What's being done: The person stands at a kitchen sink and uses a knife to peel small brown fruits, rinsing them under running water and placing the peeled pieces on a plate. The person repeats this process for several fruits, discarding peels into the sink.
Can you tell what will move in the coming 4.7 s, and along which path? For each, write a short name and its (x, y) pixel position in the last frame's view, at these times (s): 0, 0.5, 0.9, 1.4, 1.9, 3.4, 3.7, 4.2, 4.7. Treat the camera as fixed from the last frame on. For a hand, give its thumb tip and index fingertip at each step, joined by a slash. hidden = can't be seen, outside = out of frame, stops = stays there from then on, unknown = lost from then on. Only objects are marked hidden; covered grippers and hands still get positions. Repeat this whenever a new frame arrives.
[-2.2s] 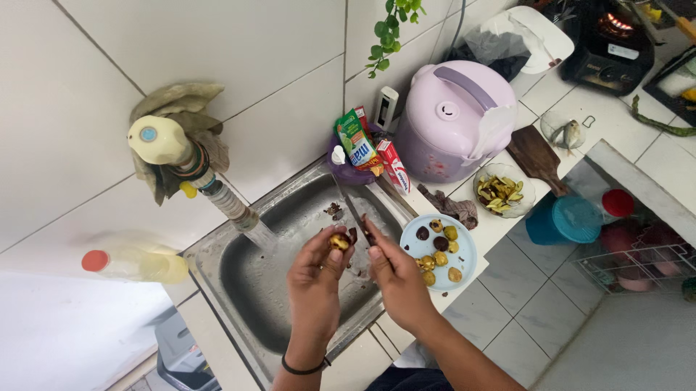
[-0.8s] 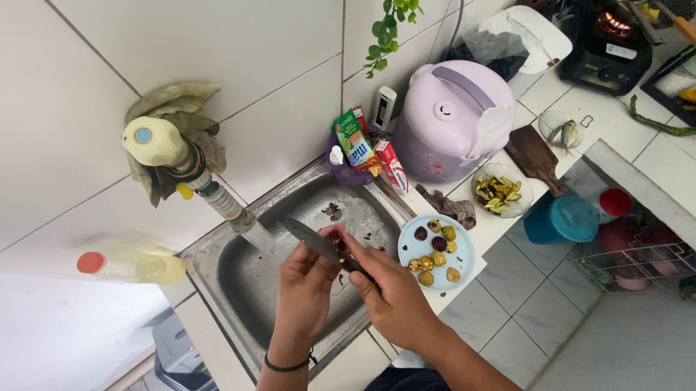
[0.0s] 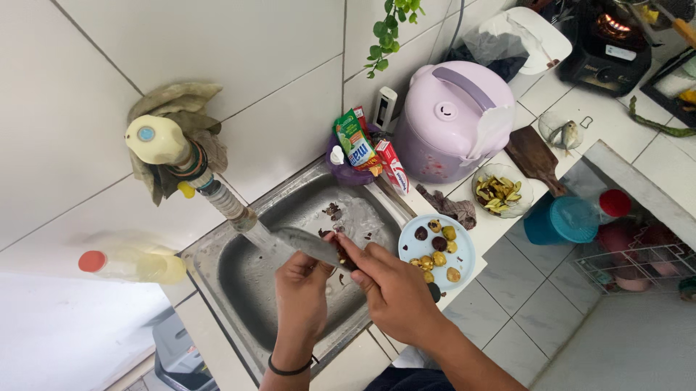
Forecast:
black-handled kitchen knife: (343, 261) (343, 263) (337, 252) (339, 253) (342, 248) (350, 243) (361, 232) (345, 260) (342, 262)
right hand: (354, 274)/(340, 233) (354, 274)/(339, 234) (345, 267)/(336, 232) (350, 270)/(343, 230) (348, 264)/(343, 234) (358, 258)/(351, 226) (367, 252)/(365, 223) (355, 278)/(347, 234) (353, 279)/(344, 235)

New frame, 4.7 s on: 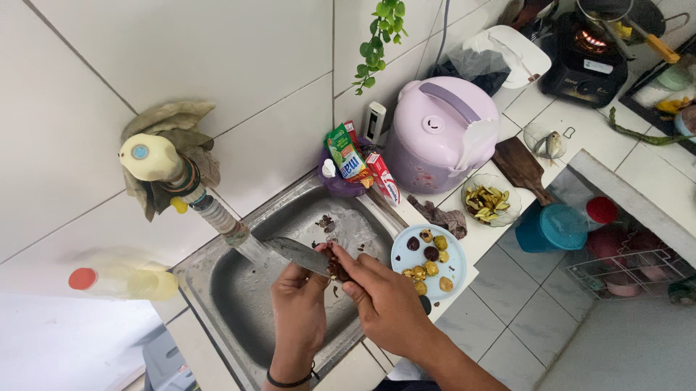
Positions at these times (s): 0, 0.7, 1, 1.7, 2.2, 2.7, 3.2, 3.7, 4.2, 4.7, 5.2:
black-handled kitchen knife: (333, 269) (332, 254) (331, 254) (340, 269) (340, 269) (337, 266) (337, 264) (338, 269) (338, 254) (346, 263) (350, 242)
small brown fruit with yellow flesh: (331, 261) (329, 254) (328, 256) (332, 250) (331, 251) (331, 251) (335, 252) stops
left hand: (324, 265)/(325, 250) (325, 261)/(324, 248) (330, 264)/(328, 253) (327, 259)/(325, 241) (327, 261)/(323, 242) (325, 260)/(321, 247) (335, 263)/(329, 247) stops
right hand: (344, 285)/(334, 243) (338, 268)/(329, 242) (342, 269)/(335, 239) (348, 281)/(339, 239) (348, 280)/(339, 238) (349, 282)/(340, 240) (348, 279)/(342, 238) (347, 284)/(340, 240) (349, 271)/(346, 240) (356, 280)/(351, 238) (361, 265)/(354, 241)

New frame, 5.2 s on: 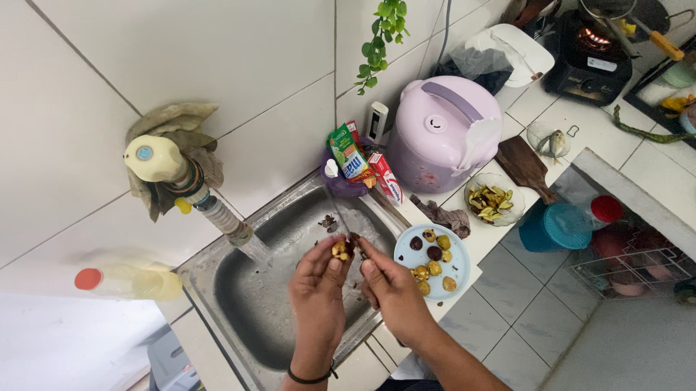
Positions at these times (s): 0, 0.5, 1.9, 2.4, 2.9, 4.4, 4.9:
black-handled kitchen knife: (353, 241) (341, 266) (343, 262) (356, 250) (346, 255) (375, 280) (484, 271)
small brown fruit with yellow flesh: (340, 251) (333, 252) (341, 254) (341, 256) (340, 262) (347, 273) (478, 244)
left hand: (338, 261)/(334, 240) (329, 259)/(329, 241) (333, 257)/(335, 243) (341, 260)/(337, 242) (339, 266)/(335, 254) (340, 281)/(336, 274) (448, 269)/(445, 253)
right hand: (364, 265)/(358, 241) (348, 281)/(344, 238) (355, 278)/(345, 240) (364, 270)/(359, 237) (355, 273)/(346, 239) (377, 288)/(374, 277) (472, 274)/(472, 250)

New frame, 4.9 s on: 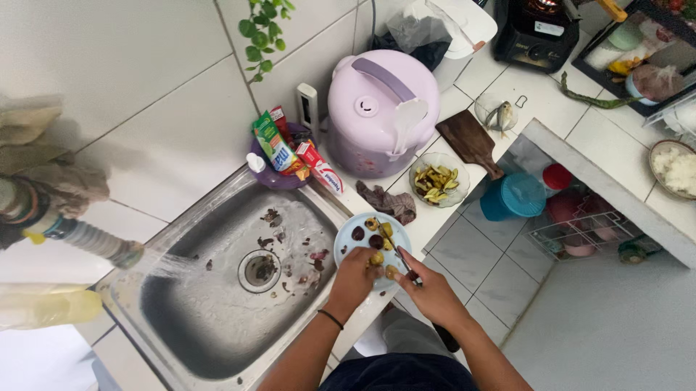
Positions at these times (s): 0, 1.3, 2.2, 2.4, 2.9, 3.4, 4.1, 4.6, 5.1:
black-handled kitchen knife: (411, 274) (218, 290) (209, 295) (203, 295) (186, 313) (203, 293) (196, 308) stops
small brown fruit with yellow flesh: (376, 269) (342, 315) stops
small brown fruit with yellow flesh: (358, 234) (191, 280) (218, 280) (226, 276) (227, 272) (230, 271) (219, 270) (222, 273) (218, 277)
left hand: (379, 271)/(376, 253) (183, 288)/(181, 273) (207, 291)/(207, 275) (212, 292)/(211, 274) (211, 294)/(208, 277) (212, 290)/(209, 272) (200, 296)/(198, 276) (195, 300)/(198, 290) (192, 304)/(193, 294)
right hand: (398, 279)/(401, 251) (202, 287)/(201, 271) (208, 310)/(207, 269) (206, 313)/(200, 271) (190, 325)/(181, 279) (206, 310)/(205, 271) (196, 327)/(191, 272) (195, 329)/(188, 278) (194, 329)/(190, 279)

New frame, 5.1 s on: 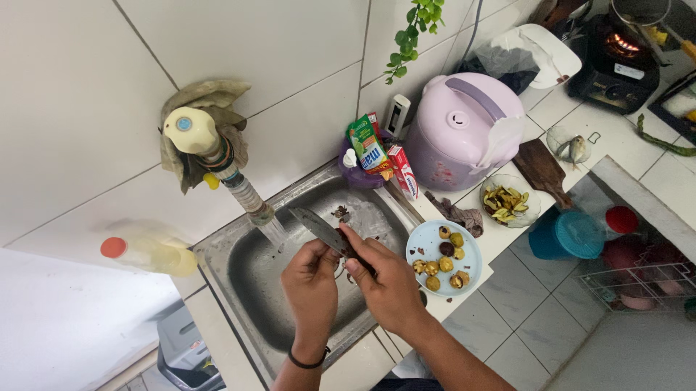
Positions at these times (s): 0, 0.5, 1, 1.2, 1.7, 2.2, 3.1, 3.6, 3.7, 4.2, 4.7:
black-handled kitchen knife: (348, 250) (344, 249) (343, 249) (345, 245) (350, 237) (346, 247) (351, 242) (354, 245) (353, 247) (359, 237) (359, 243)
left hand: (334, 248)/(335, 241) (327, 242)/(326, 234) (331, 247)/(331, 241) (333, 247)/(333, 241) (341, 249)/(339, 242) (334, 244)/(329, 231) (338, 242)/(333, 227) (337, 242)/(333, 228) (338, 243)/(335, 230) (348, 248)/(343, 233) (344, 243)/(339, 223)
right hand: (346, 263)/(344, 223) (346, 262)/(343, 218) (345, 261)/(342, 223) (345, 258)/(342, 222) (350, 253)/(350, 226) (348, 262)/(350, 223) (354, 259)/(352, 223) (359, 261)/(358, 222) (358, 263)/(356, 223) (364, 253)/(360, 222) (363, 260)/(358, 226)

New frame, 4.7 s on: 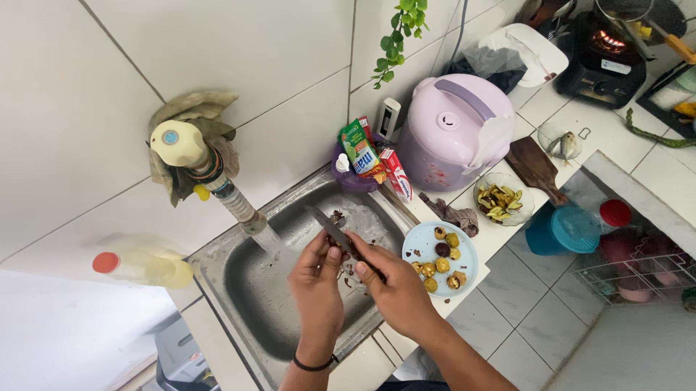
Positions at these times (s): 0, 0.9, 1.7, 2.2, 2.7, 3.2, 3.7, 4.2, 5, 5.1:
black-handled kitchen knife: (350, 248) (348, 245) (350, 246) (348, 255) (351, 242) (377, 233) (368, 241) (360, 244) (336, 254) (337, 246)
left hand: (337, 248)/(331, 228) (338, 251)/(331, 235) (342, 254)/(338, 241) (337, 252)/(336, 243) (337, 251)/(333, 236) (341, 258)/(341, 243) (341, 266)/(339, 247) (329, 257)/(321, 240) (325, 259)/(321, 251) (329, 257)/(325, 247)
right hand: (355, 265)/(349, 231) (353, 265)/(352, 235) (354, 264)/(351, 231) (352, 272)/(351, 232) (358, 261)/(351, 233) (354, 243)/(353, 248) (347, 262)/(346, 243) (361, 248)/(358, 220) (338, 264)/(337, 228) (341, 260)/(338, 230)

